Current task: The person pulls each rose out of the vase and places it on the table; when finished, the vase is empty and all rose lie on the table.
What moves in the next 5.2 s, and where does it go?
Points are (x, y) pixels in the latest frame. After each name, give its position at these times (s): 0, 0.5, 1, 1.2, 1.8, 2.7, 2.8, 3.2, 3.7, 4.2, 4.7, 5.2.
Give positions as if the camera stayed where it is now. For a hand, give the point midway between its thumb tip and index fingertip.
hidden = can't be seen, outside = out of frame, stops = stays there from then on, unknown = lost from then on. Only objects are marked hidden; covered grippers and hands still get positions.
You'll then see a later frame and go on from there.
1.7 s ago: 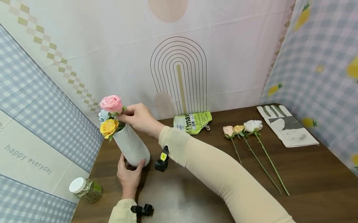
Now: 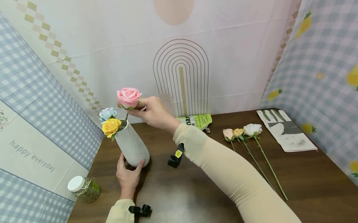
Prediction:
pink rose: (129, 97) (141, 82) (220, 64) (239, 81) (229, 108) (217, 128) (217, 130) (217, 131) stops
right hand: (128, 111) (136, 97) (199, 79) (221, 93) (231, 122) (221, 143) (221, 146) (221, 146) (221, 147) (221, 147) (221, 147) (213, 138)

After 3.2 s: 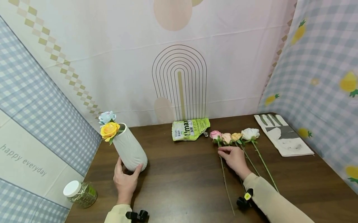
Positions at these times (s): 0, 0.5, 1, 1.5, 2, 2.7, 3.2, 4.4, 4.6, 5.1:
yellow rose: (110, 131) (110, 131) (110, 131) (110, 131) (110, 131) (110, 131) (110, 131) (112, 123) (114, 122) (116, 115)
right hand: (219, 150) (219, 150) (219, 151) (219, 151) (212, 142) (131, 135) (115, 135) (115, 127) (117, 125) (116, 123)

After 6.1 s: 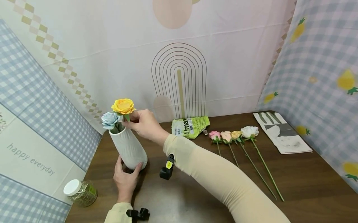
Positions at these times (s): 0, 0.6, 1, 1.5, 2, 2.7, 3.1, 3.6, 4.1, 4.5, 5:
yellow rose: (124, 107) (131, 100) (148, 90) (200, 93) (226, 112) (203, 134) (201, 137) (203, 139) stops
right hand: (124, 124) (127, 118) (138, 107) (183, 102) (215, 124) (206, 147) (204, 151) stops

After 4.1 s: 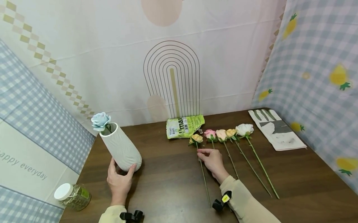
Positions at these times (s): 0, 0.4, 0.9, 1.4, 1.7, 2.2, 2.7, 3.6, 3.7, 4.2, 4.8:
light blue rose: (101, 121) (101, 121) (101, 121) (101, 121) (101, 121) (101, 121) (101, 121) (99, 123) (98, 127) (99, 129) (103, 117)
right hand: (199, 152) (199, 151) (200, 151) (201, 150) (203, 149) (205, 142) (162, 126) (104, 127) (103, 130) (103, 136) (107, 125)

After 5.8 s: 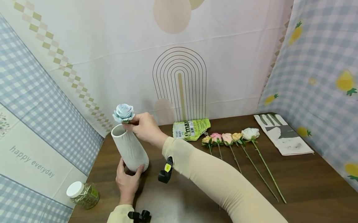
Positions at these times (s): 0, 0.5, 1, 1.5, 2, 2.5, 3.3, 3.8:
light blue rose: (124, 113) (138, 99) (192, 87) (212, 106) (193, 128) (189, 142) (190, 144) (190, 145)
right hand: (125, 126) (134, 112) (178, 94) (205, 117) (194, 140) (191, 152) stops

